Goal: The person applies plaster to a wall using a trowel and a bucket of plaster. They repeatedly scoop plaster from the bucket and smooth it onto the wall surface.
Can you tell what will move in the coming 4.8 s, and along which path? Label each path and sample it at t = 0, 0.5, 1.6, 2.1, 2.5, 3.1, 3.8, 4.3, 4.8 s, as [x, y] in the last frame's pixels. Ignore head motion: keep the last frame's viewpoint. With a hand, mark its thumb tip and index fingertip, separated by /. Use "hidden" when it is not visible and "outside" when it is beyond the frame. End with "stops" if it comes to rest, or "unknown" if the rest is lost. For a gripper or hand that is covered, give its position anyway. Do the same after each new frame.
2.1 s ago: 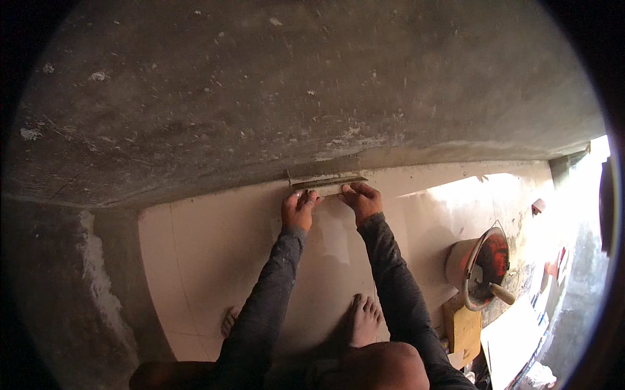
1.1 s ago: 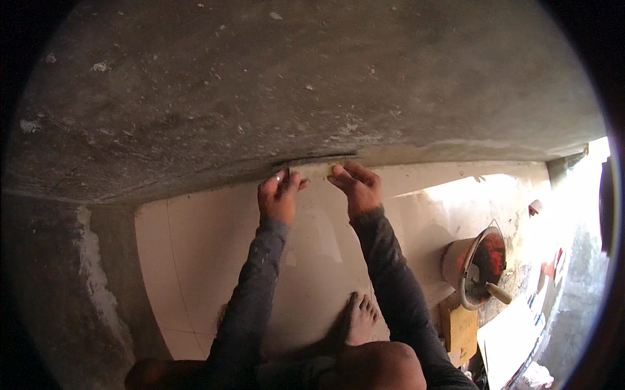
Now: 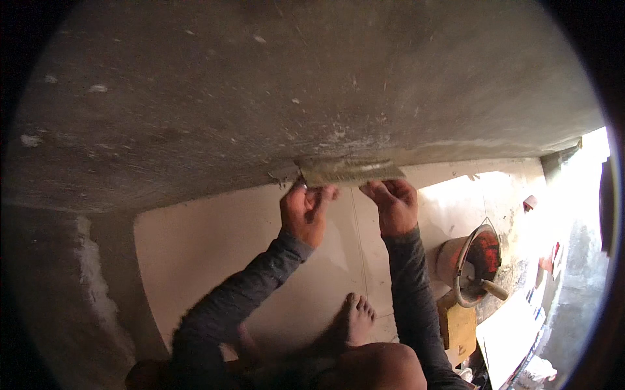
rectangular plastering float: [350, 173] [291, 215] [285, 185] [267, 191] [256, 187] [276, 200] [287, 183] [271, 189] [270, 180]
left hand: [327, 191]/[326, 185] [267, 231]/[270, 226] [269, 190]/[270, 194] [249, 196]/[252, 200] [233, 196]/[239, 198] [260, 207]/[262, 210] [267, 193]/[269, 198] [250, 199]/[255, 203] [254, 189]/[254, 191]
right hand: [374, 184]/[370, 180] [317, 226]/[314, 219] [299, 184]/[302, 185] [283, 188]/[284, 190] [276, 190]/[277, 190] [293, 200]/[294, 199] [311, 188]/[311, 185] [292, 189]/[293, 190] [291, 182]/[291, 183]

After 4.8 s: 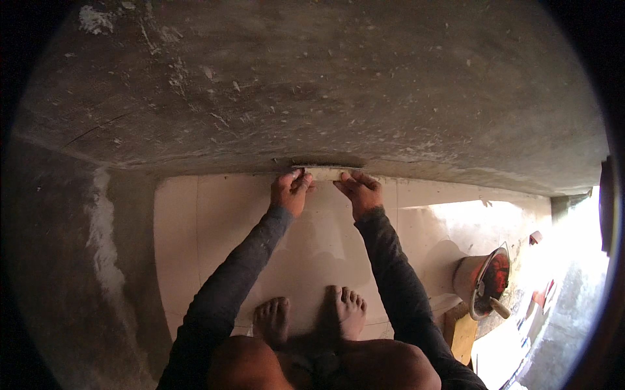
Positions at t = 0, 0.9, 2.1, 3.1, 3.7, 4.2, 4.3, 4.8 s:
rectangular plastering float: [325, 170] [384, 167] [426, 172] [285, 180] [413, 197] [410, 180] [414, 177] [405, 178]
left hand: [309, 176]/[305, 177] [365, 180]/[359, 180] [324, 261]/[325, 257] [296, 250]/[299, 247] [328, 245]/[329, 241] [309, 261]/[310, 258] [310, 261]/[311, 257] [314, 266]/[316, 261]
right hand: [347, 176]/[345, 177] [406, 180]/[404, 176] [432, 178]/[436, 173] [305, 193]/[313, 181] [423, 204]/[423, 199] [425, 184]/[424, 181] [432, 183]/[432, 177] [419, 183]/[418, 178]

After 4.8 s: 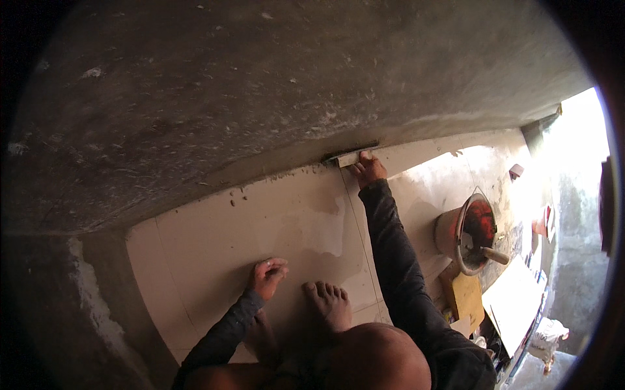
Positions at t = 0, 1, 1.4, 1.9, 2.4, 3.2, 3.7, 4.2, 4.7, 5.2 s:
rectangular plastering float: [352, 155] [376, 158] [412, 141] [358, 141] [336, 177] [355, 159] [299, 167] [277, 195] [260, 181] [269, 196]
left hand: [283, 269]/[284, 264] [287, 277]/[288, 273] [286, 279]/[285, 275] [284, 279]/[285, 275] [284, 280]/[284, 274] [283, 277]/[284, 276] [284, 275]/[284, 276] [267, 235]/[269, 231] [246, 191]/[250, 187] [251, 216]/[246, 205]
right hand: [368, 156]/[365, 152] [393, 159]/[393, 154] [421, 143]/[425, 136] [366, 147]/[376, 135] [351, 180]/[350, 173] [365, 157]/[372, 151] [311, 172]/[322, 157] [295, 193]/[293, 188] [275, 180]/[278, 176] [289, 202]/[287, 190]

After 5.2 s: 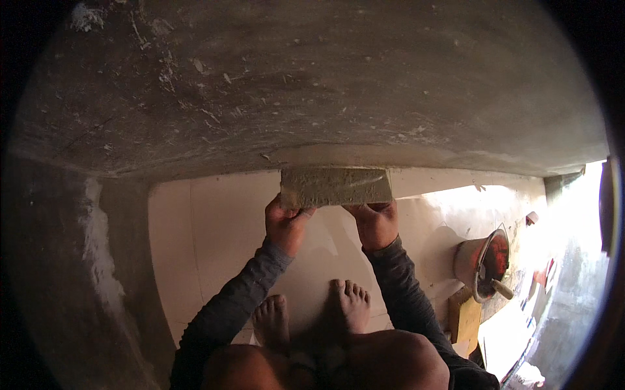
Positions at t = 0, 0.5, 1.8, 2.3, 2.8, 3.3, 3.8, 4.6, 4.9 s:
rectangular plastering float: [336, 186] [342, 211] [413, 209] [442, 221] [463, 230] [448, 231] [438, 225] [418, 212] [435, 217]
pointed trowel with wooden handle: [493, 283] [493, 283] [476, 269] [490, 280] [455, 270] [489, 259] [471, 285] [462, 257] [447, 257]
left hand: [312, 201]/[308, 188] [306, 225]/[297, 204] [387, 209]/[396, 181] [426, 226]/[431, 212] [447, 237]/[452, 221] [441, 236]/[448, 222] [423, 233]/[427, 224] [400, 213]/[405, 197] [418, 216]/[421, 201]
right hand: [355, 196]/[354, 185] [470, 254]/[477, 243] [481, 287]/[475, 295] [457, 323]/[460, 310] [413, 315]/[431, 302] [465, 296]/[453, 305] [436, 332]/[443, 327] [452, 280]/[453, 281] [448, 272]/[449, 272]

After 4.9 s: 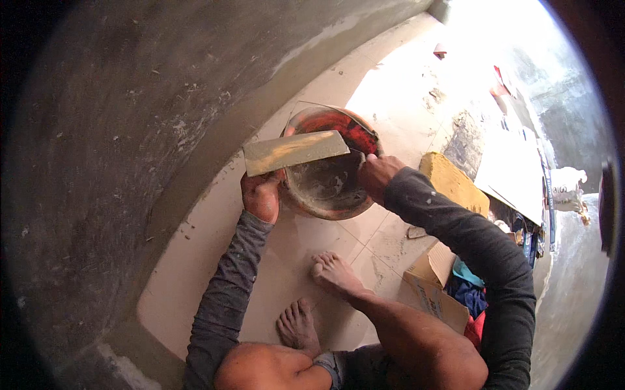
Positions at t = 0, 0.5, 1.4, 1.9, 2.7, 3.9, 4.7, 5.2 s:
rectangular plastering float: [296, 152] [314, 163] [297, 172] [313, 160] [324, 147] [306, 170] [203, 251] [186, 237]
pointed trowel with wooden handle: [348, 170] [358, 180] [349, 189] [386, 154] [394, 146] [381, 148] [359, 170] [359, 170]
left hand: [276, 169]/[270, 153] [297, 180]/[292, 167] [276, 192]/[267, 170] [293, 176]/[292, 155] [294, 169]/[288, 144] [268, 187]/[263, 154] [203, 274]/[191, 259] [188, 257]/[183, 250]
right hand: [371, 178]/[374, 175] [383, 189]/[382, 186] [375, 194]/[383, 200] [436, 198]/[427, 190] [435, 205]/[433, 181] [407, 170]/[404, 163] [228, 249]/[220, 242] [202, 235]/[201, 233]

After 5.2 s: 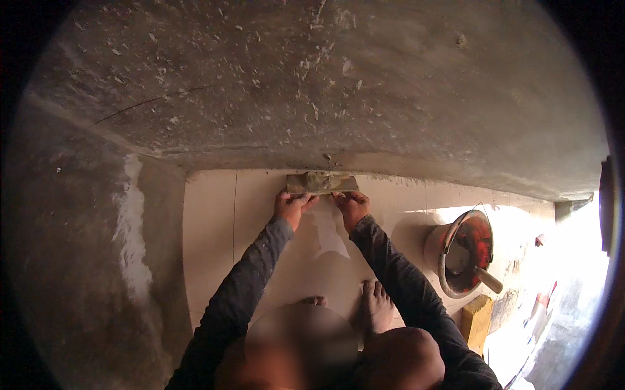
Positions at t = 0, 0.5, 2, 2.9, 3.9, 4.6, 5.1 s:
rectangular plastering float: [322, 182] [317, 172] [282, 173] [285, 170] [304, 182] [307, 169] [336, 185]
left hand: [307, 196]/[308, 186] [305, 181]/[305, 173] [267, 176]/[267, 173] [271, 177]/[269, 177] [284, 184]/[285, 182] [292, 170]/[291, 169] [320, 186]/[321, 186]
right hand: [336, 196]/[336, 193] [338, 177]/[337, 176] [297, 177]/[298, 178] [304, 176]/[304, 175] [318, 186]/[317, 187] [329, 173]/[328, 172] [349, 192]/[348, 192]

